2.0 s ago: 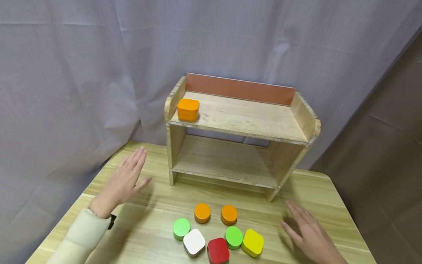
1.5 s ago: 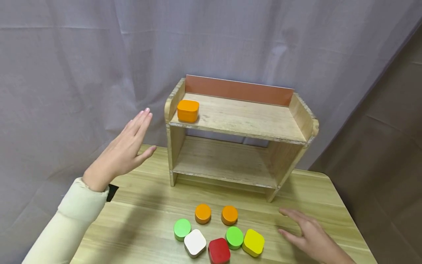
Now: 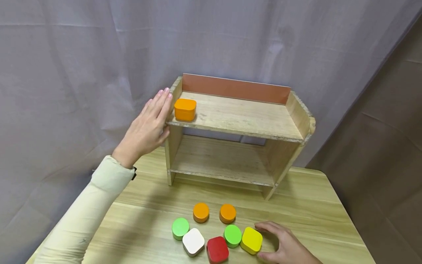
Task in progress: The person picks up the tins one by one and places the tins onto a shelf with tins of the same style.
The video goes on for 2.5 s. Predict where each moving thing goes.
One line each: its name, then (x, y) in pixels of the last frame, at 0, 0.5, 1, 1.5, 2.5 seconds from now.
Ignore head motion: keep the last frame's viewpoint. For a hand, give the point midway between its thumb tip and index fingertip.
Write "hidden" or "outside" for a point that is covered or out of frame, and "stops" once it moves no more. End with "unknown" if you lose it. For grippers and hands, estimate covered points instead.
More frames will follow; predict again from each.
yellow square tin: (251, 241) (251, 240) (252, 239) (256, 231) (259, 200)
right hand: (262, 238) (258, 239) (259, 239) (264, 230) (268, 200)

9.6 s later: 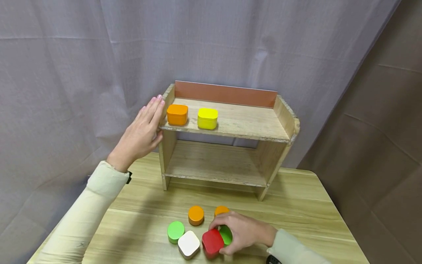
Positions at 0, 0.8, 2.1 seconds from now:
red square tin: (213, 243) (222, 228) (240, 169)
right hand: (221, 240) (230, 226) (251, 168)

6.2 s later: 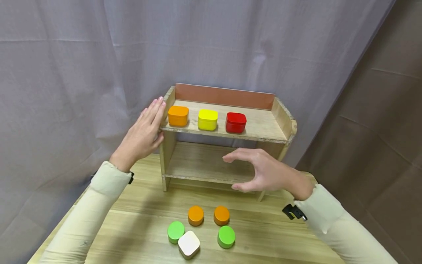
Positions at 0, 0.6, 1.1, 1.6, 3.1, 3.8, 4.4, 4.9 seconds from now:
gold square tin: (189, 244) (189, 244) (189, 244) (189, 244) (200, 227) (224, 207) (248, 193) (267, 172)
right hand: (235, 173) (224, 198) (212, 222) (203, 233) (207, 226) (232, 206) (256, 192) (275, 171)

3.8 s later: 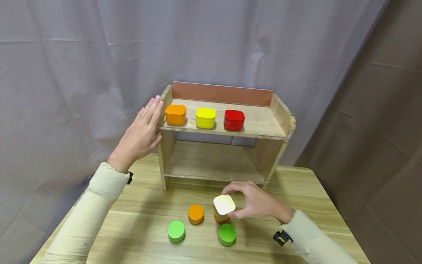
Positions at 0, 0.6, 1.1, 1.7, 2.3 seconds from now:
gold square tin: (224, 206) (247, 191) (267, 170) (274, 148) hidden
right hand: (232, 204) (256, 190) (275, 168) (283, 147) unknown

